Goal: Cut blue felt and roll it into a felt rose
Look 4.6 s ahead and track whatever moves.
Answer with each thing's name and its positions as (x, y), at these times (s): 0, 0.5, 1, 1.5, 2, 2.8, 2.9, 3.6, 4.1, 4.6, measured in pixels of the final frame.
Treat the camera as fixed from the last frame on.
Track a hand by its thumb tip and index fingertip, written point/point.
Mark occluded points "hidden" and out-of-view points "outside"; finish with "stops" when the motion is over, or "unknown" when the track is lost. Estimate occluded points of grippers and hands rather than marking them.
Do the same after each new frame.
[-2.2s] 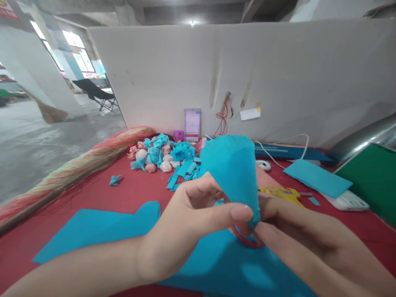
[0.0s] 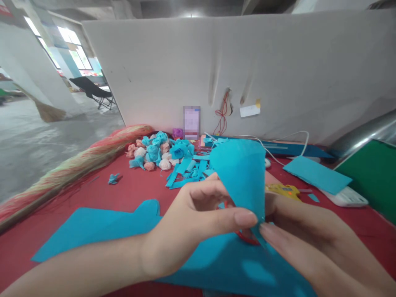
rolled blue felt rose: (244, 177) (246, 178) (243, 175) (238, 171) (229, 172) (232, 210) (232, 212) (249, 184) (229, 172) (221, 179)
left hand: (262, 213)/(241, 222) (259, 215)/(246, 224) (256, 211)/(244, 219) (252, 201)/(232, 214) (233, 196)/(238, 169) (248, 227)/(257, 197) (248, 228)/(262, 196) (239, 235)/(250, 174) (246, 201)/(237, 198) (241, 209)/(214, 211)
right hand: (253, 226)/(235, 216) (259, 226)/(235, 219) (249, 232)/(244, 238) (245, 222)/(229, 227) (227, 196)/(221, 201) (231, 197)/(229, 212) (233, 198)/(234, 218) (223, 199)/(221, 213) (222, 213)/(225, 235) unknown

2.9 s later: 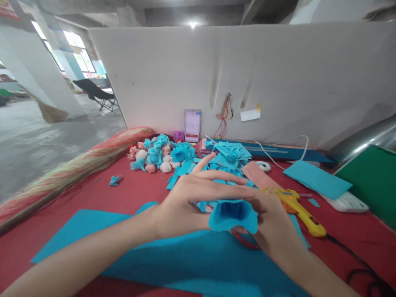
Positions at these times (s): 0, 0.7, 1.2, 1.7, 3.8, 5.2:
rolled blue felt rose: (233, 216) (250, 189) (231, 177) (223, 184) (217, 235) (213, 232)
left hand: (249, 232)/(263, 201) (241, 239)/(251, 179) (247, 205)/(238, 203) (243, 213)/(217, 215) (255, 249)/(234, 273) (228, 286)/(217, 262)
right hand: (234, 202)/(235, 222) (225, 203)/(223, 217) (224, 217)/(227, 239) unknown

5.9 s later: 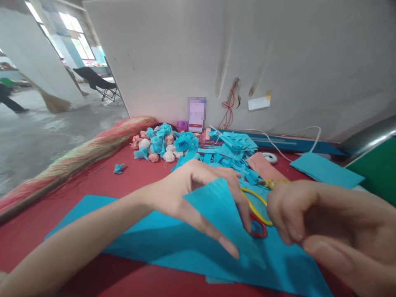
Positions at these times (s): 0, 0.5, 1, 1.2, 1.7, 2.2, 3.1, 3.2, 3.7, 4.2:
rolled blue felt rose: (223, 214) (226, 207) (225, 201) (225, 201) (226, 191) (225, 182) (220, 181) (221, 182) (220, 179) (219, 179)
left hand: (235, 268)/(234, 248) (233, 257)/(233, 240) (250, 263)/(233, 240) (247, 260)/(229, 239) (242, 243)/(226, 219) (229, 230)/(229, 205) (224, 237)/(234, 205) (225, 238)/(236, 208) (228, 238)/(222, 211) (228, 233)/(218, 210)

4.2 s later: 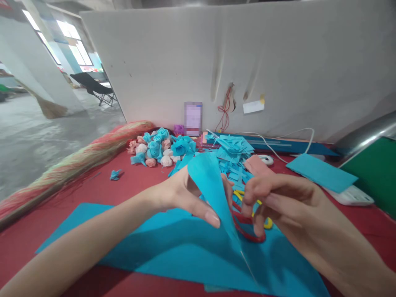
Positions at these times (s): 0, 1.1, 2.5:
rolled blue felt rose: (212, 186) (212, 189) (221, 202)
left hand: (220, 242)/(211, 219) (220, 254)/(217, 228) (236, 253)/(233, 227)
right hand: (252, 194)/(259, 198) (247, 217)/(239, 223) (250, 221)/(259, 241)

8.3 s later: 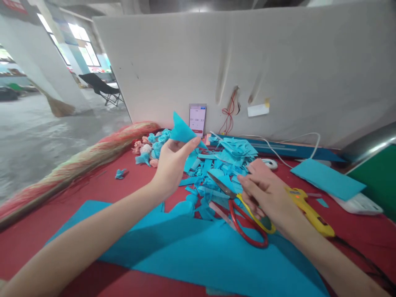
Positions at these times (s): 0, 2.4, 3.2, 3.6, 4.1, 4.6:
rolled blue felt rose: (183, 132) (273, 180) (282, 206) (281, 200) (245, 205) (249, 221)
left hand: (201, 138)/(197, 145) (320, 247)/(288, 205) (282, 228)/(302, 204) unknown
right hand: (236, 175)/(249, 198) (269, 219)/(257, 201) unknown

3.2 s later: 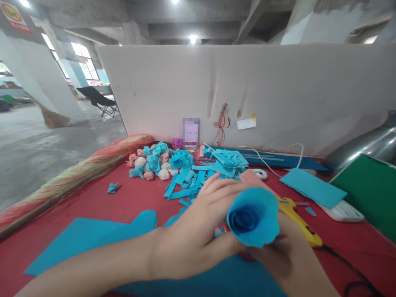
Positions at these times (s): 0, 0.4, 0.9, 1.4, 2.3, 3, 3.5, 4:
rolled blue felt rose: (252, 217) (251, 212) (222, 217) (224, 232) (221, 255) (219, 275) (218, 290) (219, 292)
left hand: (252, 236)/(267, 214) (276, 290)/(264, 182) (224, 195)/(231, 214) (223, 201)/(236, 210) (233, 224)/(230, 235) (222, 249)/(238, 254) (215, 264)/(237, 271) (217, 272)/(226, 276)

